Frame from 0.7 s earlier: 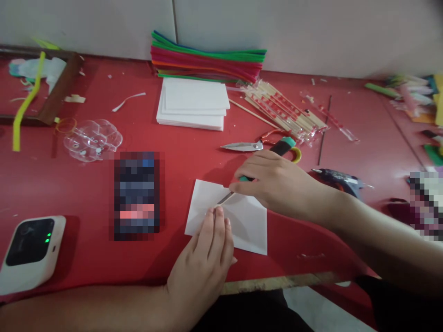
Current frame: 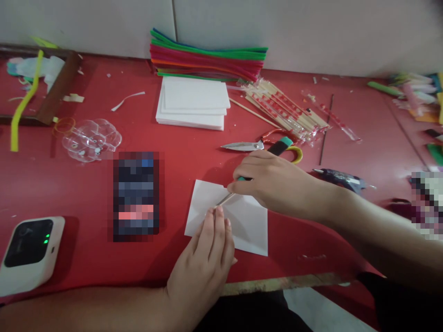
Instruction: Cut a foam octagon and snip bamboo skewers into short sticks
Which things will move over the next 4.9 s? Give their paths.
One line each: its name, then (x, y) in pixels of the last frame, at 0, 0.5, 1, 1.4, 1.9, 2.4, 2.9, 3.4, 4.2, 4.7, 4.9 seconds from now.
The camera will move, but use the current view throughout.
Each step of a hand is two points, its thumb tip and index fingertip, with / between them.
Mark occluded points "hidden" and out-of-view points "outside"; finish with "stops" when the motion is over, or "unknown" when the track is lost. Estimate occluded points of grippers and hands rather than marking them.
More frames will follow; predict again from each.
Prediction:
bamboo stick: (226, 198) (226, 198) (227, 199) (227, 198) (227, 198) (241, 191) (242, 191) (232, 210) (227, 203) (230, 204) (231, 203)
green and black utility knife: (255, 170) (256, 167) (261, 165) (263, 165) (267, 184) (290, 183) (286, 189) (276, 202) stops
left hand: (234, 250)/(228, 220) (233, 250)/(227, 220) (234, 249)/(227, 220) (233, 249)/(228, 220) (232, 249)/(227, 221) (224, 238)/(222, 214) (214, 242)/(211, 204) (226, 259)/(218, 217) (219, 242)/(227, 231) (238, 254)/(230, 228) (236, 249)/(230, 222)
right hand: (243, 184)/(235, 193) (242, 183)/(238, 193) (249, 181)/(242, 191) (251, 180)/(244, 190) (258, 190)/(249, 190) (271, 190)/(271, 191) (276, 190)/(270, 192) (265, 203)/(258, 207) (254, 200)/(251, 202) stops

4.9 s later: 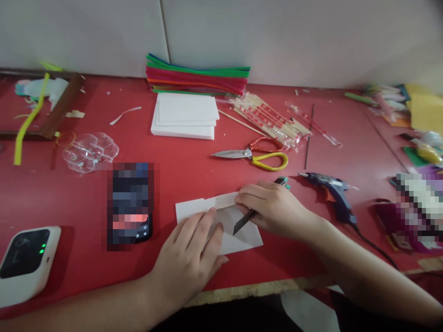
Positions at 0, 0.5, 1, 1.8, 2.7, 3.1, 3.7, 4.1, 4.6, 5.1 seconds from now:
green and black utility knife: (261, 206) (262, 206) (261, 205) (261, 204) (262, 204) (261, 204) (261, 204) (259, 194) (263, 192) (258, 193)
right hand: (243, 204)/(240, 206) (245, 204)/(241, 207) (245, 204)/(242, 208) (244, 203)/(240, 207) (246, 203)/(239, 206) (245, 204)/(240, 207) (245, 204)/(239, 206) (249, 203)/(240, 191) (242, 201)/(240, 210) (244, 200)/(238, 210)

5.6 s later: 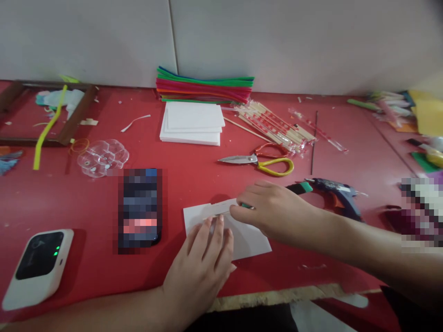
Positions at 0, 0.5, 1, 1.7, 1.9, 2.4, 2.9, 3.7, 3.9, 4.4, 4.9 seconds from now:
white foam sheet: (226, 230) (226, 230) (226, 229) (226, 229) (226, 229) (226, 228) (227, 231) (227, 239) stops
bamboo stick: (225, 214) (226, 213) (226, 213) (226, 213) (226, 213) (232, 213) (245, 193) (234, 209) (235, 215) (236, 222) (236, 224)
green and black utility knife: (265, 200) (268, 200) (273, 198) (277, 198) (277, 197) (280, 208) (285, 203) (284, 218) (285, 220) (282, 225) (280, 226)
right hand: (252, 207)/(244, 218) (253, 206)/(245, 216) (263, 204)/(252, 216) (265, 203)/(255, 213) (266, 202)/(256, 211) (263, 208)/(256, 209) (278, 201)/(275, 201) (265, 217)/(256, 215) (266, 220)/(255, 216) (265, 228)/(257, 225) (262, 230)/(258, 228)

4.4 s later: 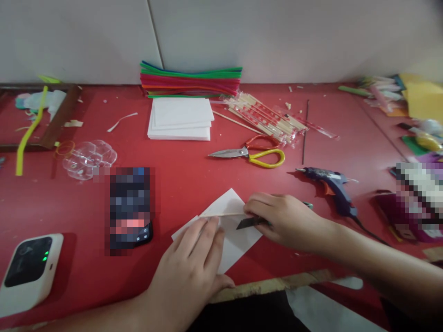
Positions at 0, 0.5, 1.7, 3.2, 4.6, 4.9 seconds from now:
green and black utility knife: (273, 216) (272, 217) (272, 221) (262, 211) stops
left hand: (241, 283)/(222, 232) (237, 276)/(220, 234) (236, 272)/(229, 234) (236, 285)/(225, 232) stops
right hand: (257, 219)/(250, 218) (255, 222)/(251, 221) (253, 223)/(253, 223) (263, 212)/(240, 203) (264, 218)/(232, 214) (265, 219)/(229, 214)

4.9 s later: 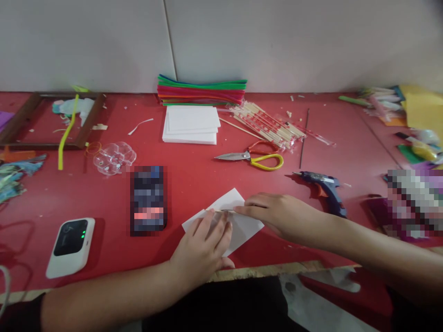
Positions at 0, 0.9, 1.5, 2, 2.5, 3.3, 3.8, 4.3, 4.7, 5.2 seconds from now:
white foam sheet: (223, 227) (223, 227) (223, 227) (223, 227) (223, 227) (220, 227) (219, 226) (226, 189) (219, 170) (216, 190)
bamboo stick: (230, 212) (231, 212) (233, 212) (233, 212) (234, 213) (237, 214) (266, 169) (271, 172) (277, 175) (287, 180)
green and black utility knife: (262, 207) (261, 209) (270, 211) (272, 211) (272, 206) (295, 197) stops
left hand: (237, 266)/(230, 223) (237, 267)/(230, 224) (237, 268)/(230, 224) (237, 267)/(229, 225) (237, 268)/(230, 224) (231, 256)/(228, 219) (212, 249)/(215, 206) (215, 216)/(218, 178) (203, 177)/(194, 160) (207, 189)/(202, 176)
right hand: (263, 214)/(231, 209) (267, 215)/(233, 210) (271, 216)/(238, 211) (274, 217)/(241, 213) (274, 210)/(245, 206) (257, 223)/(252, 222) (280, 178)/(274, 178) (258, 175)/(249, 169) (256, 167)/(254, 164) (245, 185)/(239, 183)

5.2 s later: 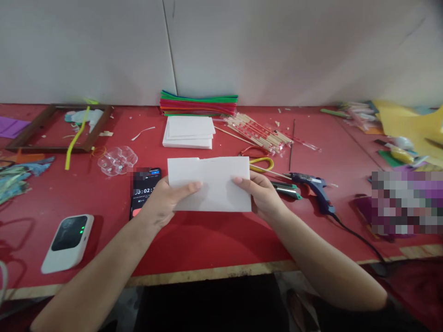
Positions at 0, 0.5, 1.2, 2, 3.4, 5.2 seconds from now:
white foam sheet: (210, 184) (213, 191) (212, 192) (214, 192) (214, 193) (214, 200)
left hand: (201, 183)/(198, 174) (206, 190)/(203, 179) (205, 190)/(204, 178) (209, 191)/(206, 178) (208, 192)/(205, 180) (211, 197)/(211, 188)

